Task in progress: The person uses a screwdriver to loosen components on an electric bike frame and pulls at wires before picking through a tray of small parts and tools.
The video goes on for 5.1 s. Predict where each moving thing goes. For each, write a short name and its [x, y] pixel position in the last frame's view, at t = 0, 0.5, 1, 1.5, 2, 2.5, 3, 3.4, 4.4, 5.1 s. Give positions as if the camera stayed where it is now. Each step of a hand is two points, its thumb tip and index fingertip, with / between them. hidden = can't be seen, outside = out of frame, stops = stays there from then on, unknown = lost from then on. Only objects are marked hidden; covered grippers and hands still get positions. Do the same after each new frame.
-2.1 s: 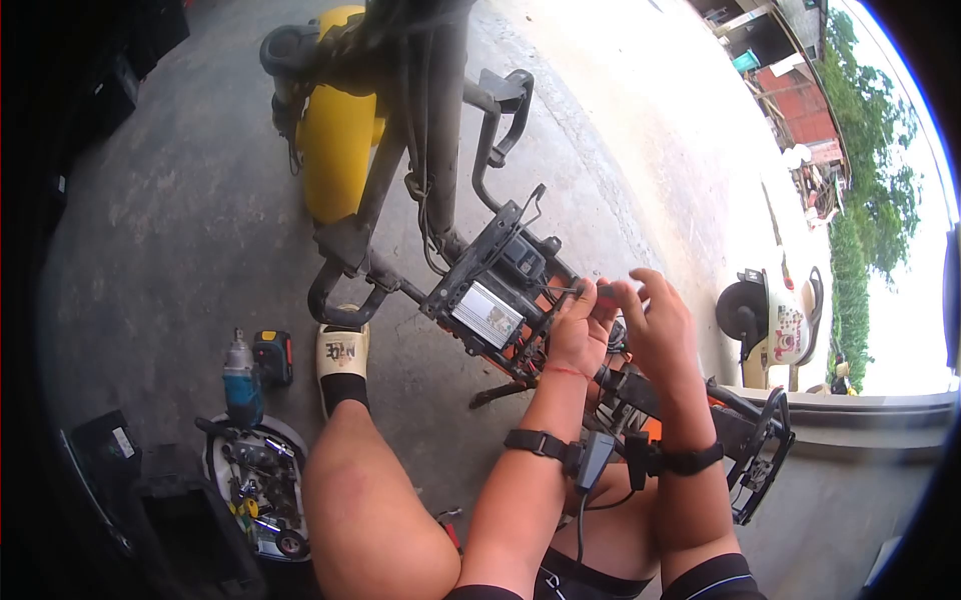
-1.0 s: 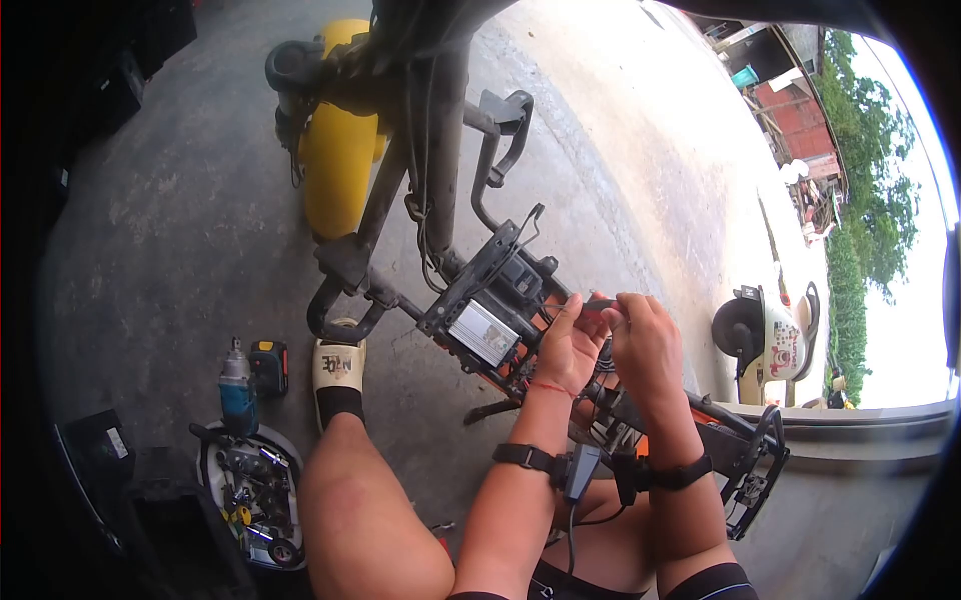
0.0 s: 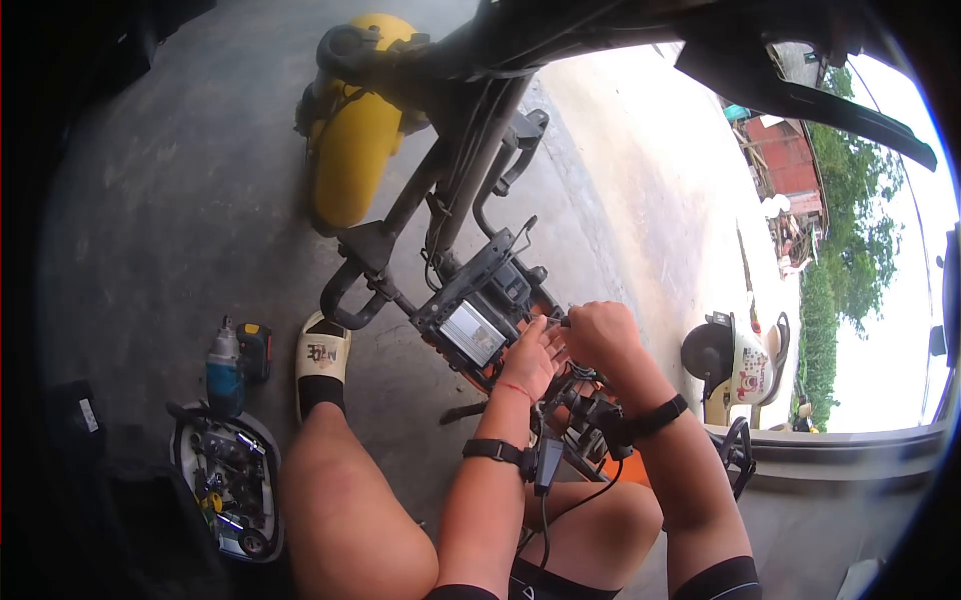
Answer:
red and black screwdriver: [565, 319] [549, 320] [543, 311] [567, 325] hidden hidden hidden hidden [553, 285] [558, 297]
left hand: [544, 318]/[553, 317] [532, 329]/[537, 328] [519, 324]/[522, 314] [505, 245]/[518, 231] [634, 270]/[649, 261] unknown
right hand: [574, 334]/[584, 336] [558, 321]/[572, 325] [558, 331]/[561, 334] [575, 340]/[581, 341] [543, 330]/[543, 331] [545, 328]/[541, 327] [550, 332]/[545, 330] [543, 332]/[535, 329] [563, 314]/[559, 312] [572, 314]/[572, 313]

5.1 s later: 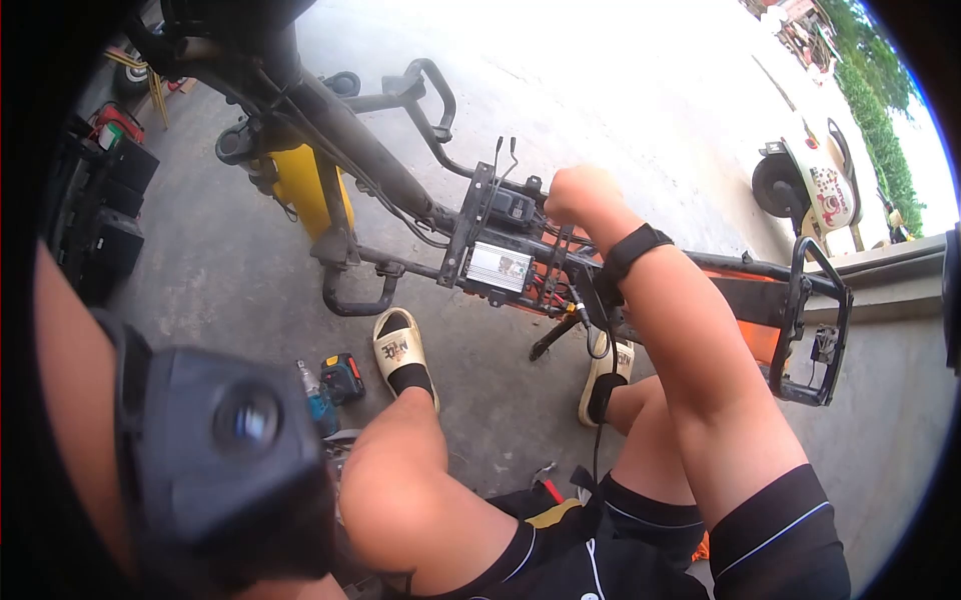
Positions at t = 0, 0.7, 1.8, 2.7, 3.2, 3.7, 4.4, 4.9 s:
red and black screwdriver: [544, 196] [685, 262] [613, 359] [658, 357] [645, 370] [643, 370] [641, 373] [639, 378]
right hand: [563, 205]/[568, 203] [708, 294]/[696, 250] [640, 380]/[629, 352] [677, 367]/[671, 348] [663, 379]/[658, 360] [660, 381]/[655, 361] [660, 384]/[652, 363] [657, 389]/[648, 368]

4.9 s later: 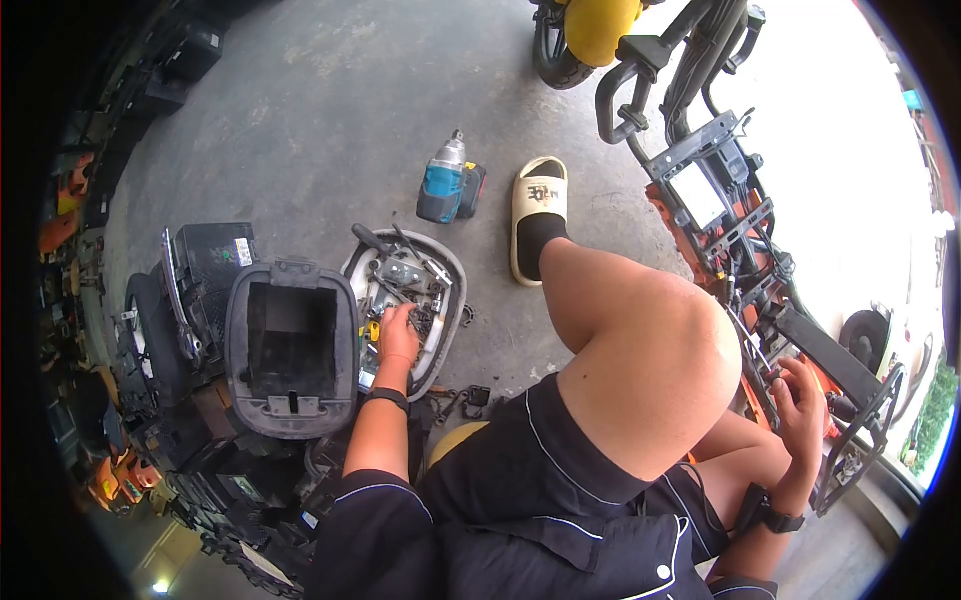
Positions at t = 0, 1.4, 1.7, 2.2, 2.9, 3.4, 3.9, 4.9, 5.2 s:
left hand: [413, 328]/[413, 309] [417, 329]/[412, 318] [417, 319]/[414, 307] [421, 323]/[419, 310] [431, 319]/[437, 297] [437, 312]/[439, 298] [435, 308]/[433, 299] [441, 292]/[418, 265] [443, 290]/[421, 264]

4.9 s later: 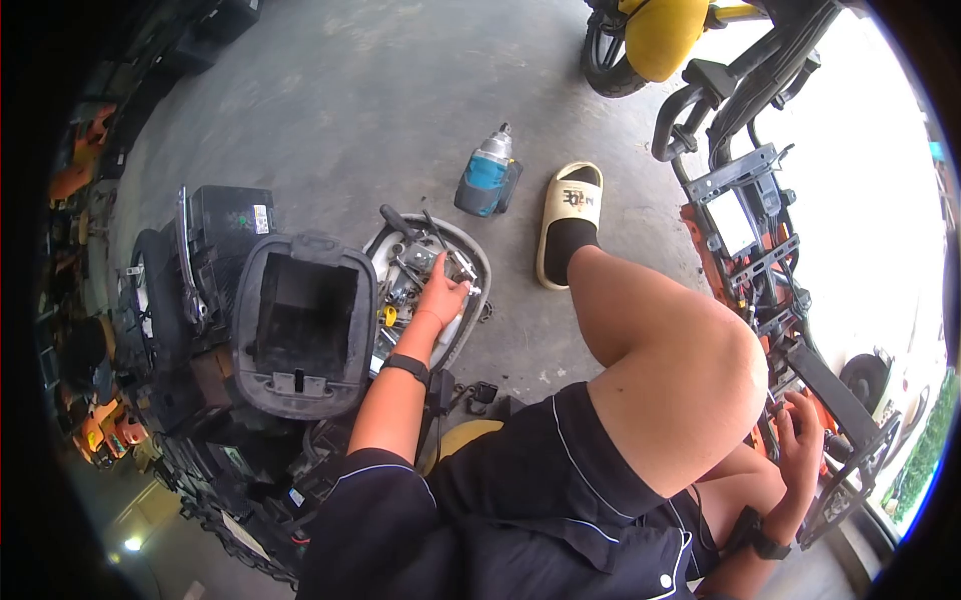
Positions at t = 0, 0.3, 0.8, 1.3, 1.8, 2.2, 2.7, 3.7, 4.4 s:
red and black screwdriver: [781, 402] [780, 402] [778, 398] [780, 397] [779, 397] [778, 399] [773, 397] [789, 396] [810, 415]
left hand: [465, 285]/[444, 254] [466, 284]/[447, 254] [468, 295]/[459, 286] [464, 272]/[454, 265] [470, 254]/[461, 253] [437, 262]/[433, 264] [396, 269]/[389, 269] [416, 269]/[413, 269] [743, 239]/[725, 234]
right hand: [783, 413]/[788, 397] [782, 412]/[786, 396] [780, 410]/[784, 393] [783, 409]/[788, 392] [781, 408]/[785, 390] [780, 411]/[785, 392] [781, 408]/[785, 390] [794, 411]/[799, 395] [812, 429]/[810, 416]

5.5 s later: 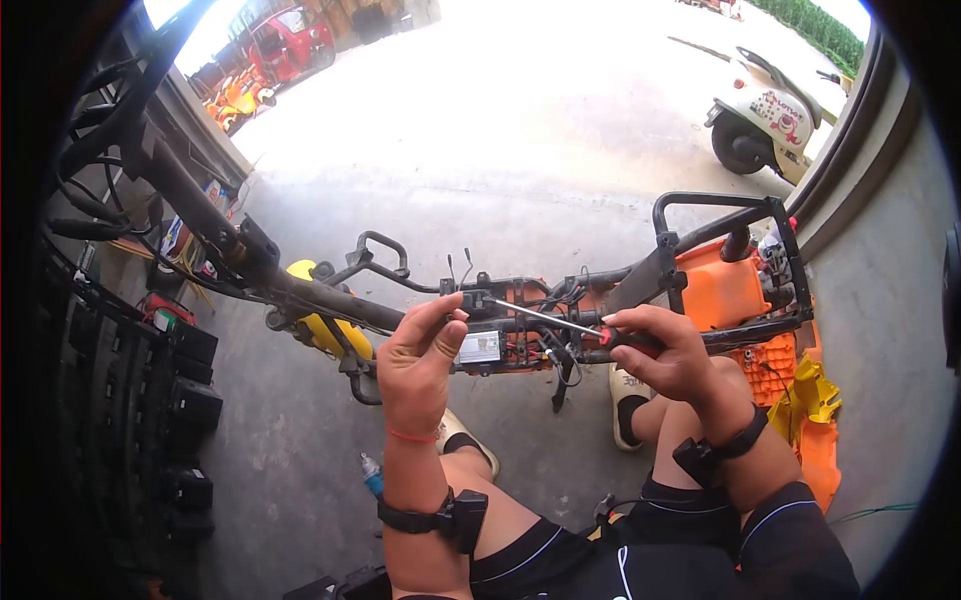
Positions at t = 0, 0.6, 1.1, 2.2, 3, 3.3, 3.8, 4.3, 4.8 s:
red and black screwdriver: [592, 331] [573, 350] [577, 340] [588, 361] [574, 362] [578, 348] [556, 319] [531, 303] [512, 285]
small screw: [455, 313] [460, 334] [472, 329] [492, 364] [472, 362] hidden hidden hidden hidden
left hand: [463, 325]/[457, 297] [473, 344]/[466, 313] [481, 337]/[474, 311] [494, 368]/[494, 355] [493, 375]/[482, 346] [478, 359]/[446, 305] [415, 312]/[405, 289] [415, 288]/[410, 278] [416, 280]/[411, 271]
right hand: [615, 357]/[611, 323] [603, 368]/[594, 334] [607, 362]/[600, 329] [615, 359]/[602, 348] [603, 361]/[589, 346] [606, 353]/[594, 334] [576, 332]/[573, 310] [537, 306]/[539, 297] [522, 289]/[526, 286]

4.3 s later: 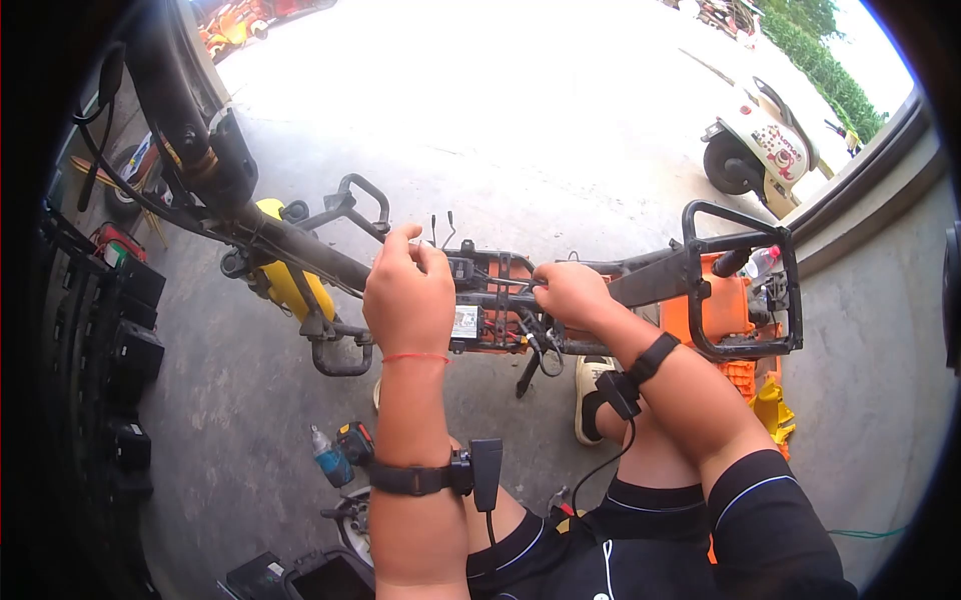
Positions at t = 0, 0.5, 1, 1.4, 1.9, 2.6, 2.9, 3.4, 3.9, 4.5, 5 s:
red and black screwdriver: [532, 283] [509, 261] [504, 257] [502, 255] [483, 248] [482, 249] [476, 249] [474, 245] [488, 248] [486, 251] [479, 251]
left hand: [423, 249]/[415, 235] [420, 238]/[413, 227] [427, 238]/[419, 232] [434, 240]/[426, 235] [448, 244]/[439, 238] [467, 248]/[457, 241] [468, 248]/[460, 241] [461, 251]/[450, 243] [454, 252]/[443, 245] [449, 258]/[437, 251] [446, 260]/[434, 254]
right hand: [540, 288]/[541, 278] [521, 267]/[523, 263] [516, 264]/[522, 264] [516, 261]/[513, 250] [493, 242]/[485, 230] [479, 242]/[486, 232] [479, 235]/[488, 226] [472, 242]/[489, 230] [487, 243]/[495, 230] [478, 230]/[504, 227] [481, 249]/[489, 237]

